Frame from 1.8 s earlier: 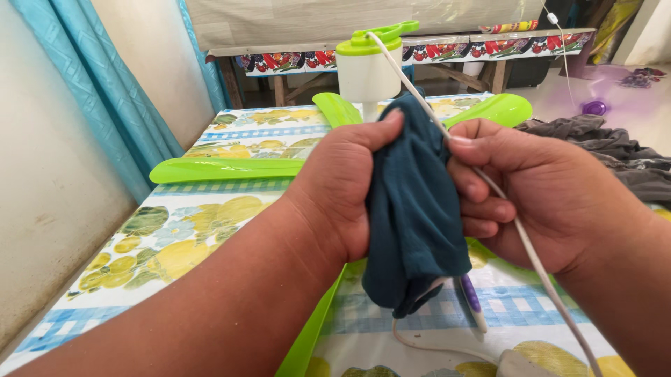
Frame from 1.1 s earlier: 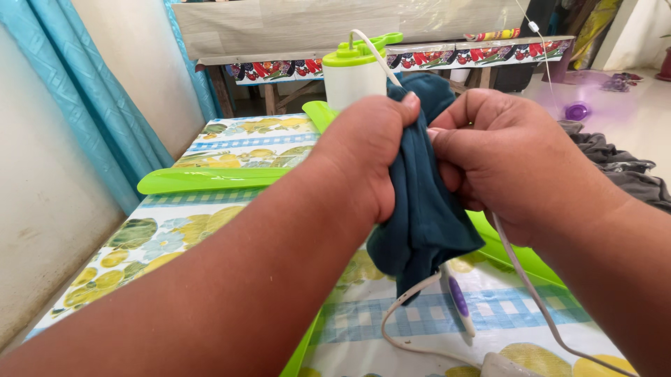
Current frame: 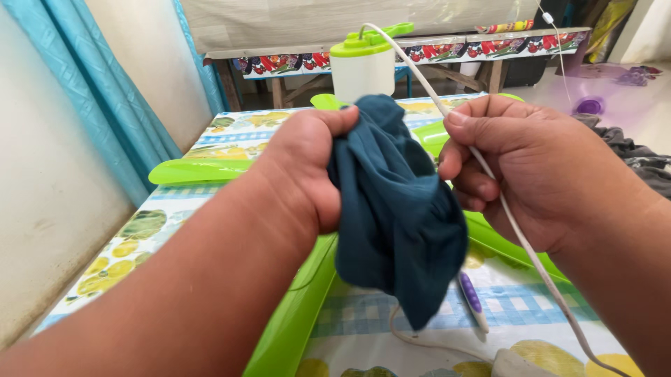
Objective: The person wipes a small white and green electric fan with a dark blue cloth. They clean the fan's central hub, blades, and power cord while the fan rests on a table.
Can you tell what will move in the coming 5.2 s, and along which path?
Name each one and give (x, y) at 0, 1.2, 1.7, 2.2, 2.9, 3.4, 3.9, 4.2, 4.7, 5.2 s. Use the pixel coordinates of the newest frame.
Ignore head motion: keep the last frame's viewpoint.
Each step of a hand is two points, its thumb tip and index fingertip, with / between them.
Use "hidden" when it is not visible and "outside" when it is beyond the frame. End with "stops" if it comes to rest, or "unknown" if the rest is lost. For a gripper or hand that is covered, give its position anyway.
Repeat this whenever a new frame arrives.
dark blue cloth: (398, 204) (381, 172) (454, 225) (440, 222) (354, 131) (320, 109) (316, 119) (318, 124) (320, 114) (317, 120)
white power cord with switch: (484, 168) (461, 171) (522, 220) (541, 257) (441, 156) (400, 152) (388, 168) (391, 168) (390, 165) (387, 171)
left hand: (355, 106)/(392, 117) (336, 76)/(362, 84) (460, 106)/(469, 131) (417, 82)/(431, 95) (312, 28)/(335, 46) outside/(307, 7) (353, 40)/(332, 26) (358, 42)/(334, 31) (341, 24)/(320, 31) (359, 40)/(354, 30)
right hand: (459, 115)/(456, 128) (479, 174)/(472, 182) (467, 130)/(452, 129) (449, 146)/(434, 152) (451, 164)/(448, 173) (405, 163)/(391, 149) (389, 179)/(377, 174) (389, 177)/(379, 174) (396, 179)/(382, 173) (397, 184)/(385, 176)

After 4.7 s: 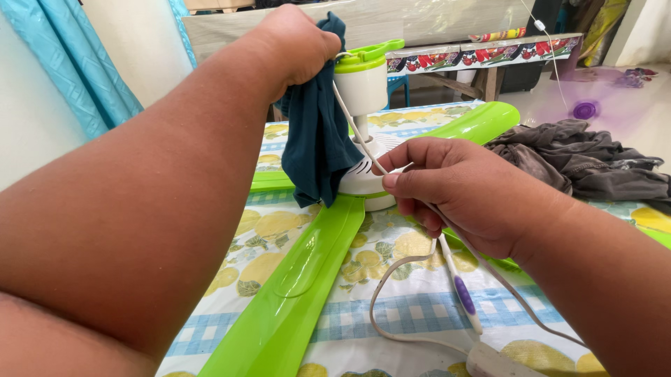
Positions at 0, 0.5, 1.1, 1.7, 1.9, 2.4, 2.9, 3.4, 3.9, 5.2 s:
dark blue cloth: (317, 126) (314, 131) (340, 138) (336, 165) (347, 153) (342, 143) (392, 157) (393, 172) (356, 139) (399, 212)
white power cord with switch: (384, 173) (382, 178) (389, 186) (400, 152) (396, 152) (369, 138) (421, 177) (497, 239) (416, 140) (321, 94)
left hand: (334, 41)/(315, 47) (352, 55)/(347, 46) (352, 109)/(344, 84) (324, 122)/(328, 123) (338, 124)/(342, 122) (334, 118)/(340, 112) (392, 112)/(404, 130) (376, 65)/(394, 94) (312, 48)/(343, 64) (369, 104)/(376, 117)
right hand: (389, 185)/(376, 180) (390, 190)/(379, 183) (396, 196)/(384, 182) (381, 132)/(367, 126) (376, 131)/(365, 126) (374, 142)/(363, 134) (400, 126)/(390, 127) (410, 141)/(405, 151) (422, 140)/(421, 152) (389, 148)/(394, 158)

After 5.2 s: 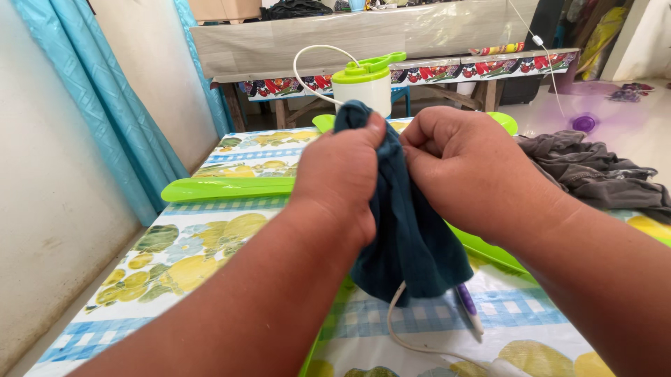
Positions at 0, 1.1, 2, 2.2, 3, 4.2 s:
dark blue cloth: (404, 215) (388, 206) (412, 221) (399, 207) (328, 136) (382, 167)
white power cord with switch: (330, 101) (429, 145) (343, 106) (409, 152) (450, 140) (319, 89)
left hand: (377, 111)/(383, 123) (376, 110)/(390, 136) (387, 120)/(395, 133) (375, 101)/(390, 119) (257, 65)/(299, 71) (379, 121)/(395, 123)
right hand: (396, 153)/(400, 162) (433, 146)/(428, 158) (397, 153)/(402, 165) (407, 154)/(403, 169) (460, 144)/(460, 165) (375, 152)/(377, 162)

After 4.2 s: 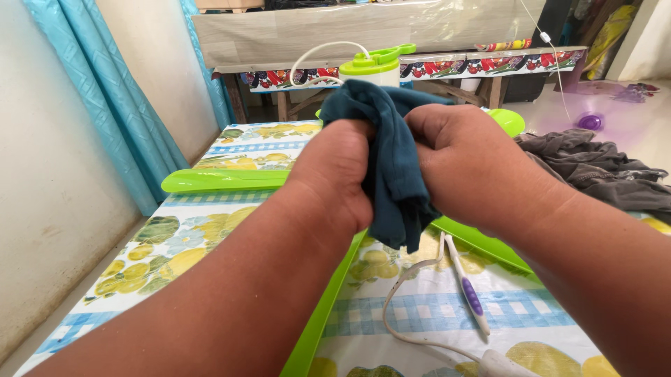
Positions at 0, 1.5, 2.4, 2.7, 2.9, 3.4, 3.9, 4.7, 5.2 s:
dark blue cloth: (390, 162) (310, 163) (373, 207) (374, 210) (355, 199) (276, 137) (335, 206) (336, 186) (373, 204)
white power cord with switch: (327, 80) (441, 115) (473, 207) (480, 225) (487, 229) (398, 174) (390, 118) (377, 126) (438, 242)
left hand: (388, 114)/(405, 117) (293, 106)/(331, 104) (356, 146)/(378, 153) (355, 140)/(377, 141) (339, 133)/(365, 133) (253, 88)/(276, 88) (325, 142)/(339, 151) (314, 121)/(331, 131) (353, 137)/(367, 138)
right hand: (384, 146)/(385, 156) (422, 71)/(413, 86) (358, 165)/(356, 159) (358, 177)/(359, 174) (366, 179)/(370, 179) (407, 186)/(421, 200) (397, 129)/(396, 148) (383, 136)/(380, 153) (362, 163)/(362, 163)

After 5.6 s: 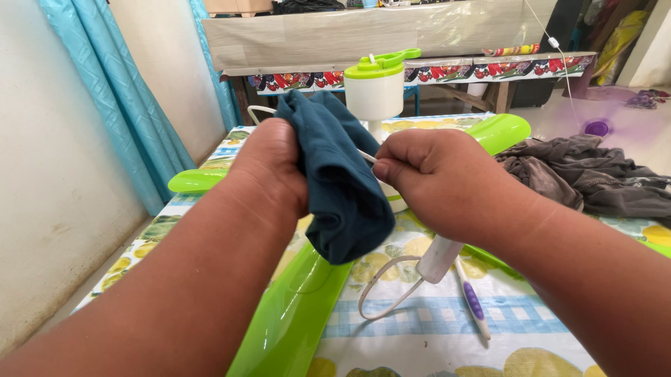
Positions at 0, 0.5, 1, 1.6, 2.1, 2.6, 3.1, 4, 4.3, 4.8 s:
dark blue cloth: (338, 173) (279, 146) (256, 204) (275, 244) (275, 244) (275, 244) (286, 237) (358, 196) (342, 180) (321, 171)
white power cord with switch: (371, 159) (389, 155) (379, 126) (400, 173) (383, 165) (351, 113) (371, 131) (366, 129) (348, 100) (361, 106)
left hand: (316, 113)/(332, 112) (251, 98)/(262, 96) (272, 144)/(274, 143) (337, 182)/(321, 170) (398, 166)/(395, 175) (337, 116)/(336, 136) (312, 241)/(307, 228) (349, 102)/(341, 109) (322, 96)/(323, 99) (285, 84)/(295, 84)
right hand: (376, 169)/(378, 170) (398, 167)/(396, 184) (385, 134)/(380, 149) (391, 109)/(365, 105) (392, 97)/(369, 97) (378, 119)/(370, 128) (393, 134)/(381, 144) (356, 139)/(355, 125) (366, 130)/(377, 121) (372, 125)/(369, 119)

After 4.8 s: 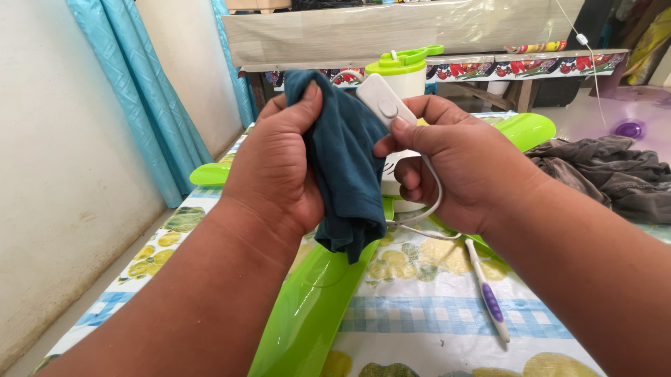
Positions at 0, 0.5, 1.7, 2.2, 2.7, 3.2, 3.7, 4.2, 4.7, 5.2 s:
dark blue cloth: (344, 168) (356, 180) (368, 195) (379, 198) (390, 229) (373, 212) (377, 198) (380, 185) (380, 183) (395, 176)
white power cord with switch: (386, 103) (394, 133) (387, 138) (388, 122) (380, 117) (364, 134) (375, 120) (368, 122) stops
white and green electric fan: (396, 168) (396, 168) (396, 168) (396, 168) (396, 168) (397, 134) (400, 137) (399, 128) (400, 101) (400, 101)
left hand: (311, 79)/(320, 79) (346, 100)/(332, 104) (347, 103)/(348, 113) (353, 111)/(355, 124) (395, 105)/(412, 125) (361, 114)/(378, 128) (379, 103)/(393, 120) (372, 109)/(384, 117) (369, 110)/(386, 116) (363, 115)/(383, 129)
right hand: (396, 122)/(394, 116) (388, 154)/(398, 141) (381, 154)/(391, 149) (390, 141)/(395, 139) (406, 116)/(395, 131) (399, 144)/(394, 142) (403, 130)/(399, 124) (398, 125)/(396, 122) (373, 141)/(382, 122) (406, 124)/(403, 122)

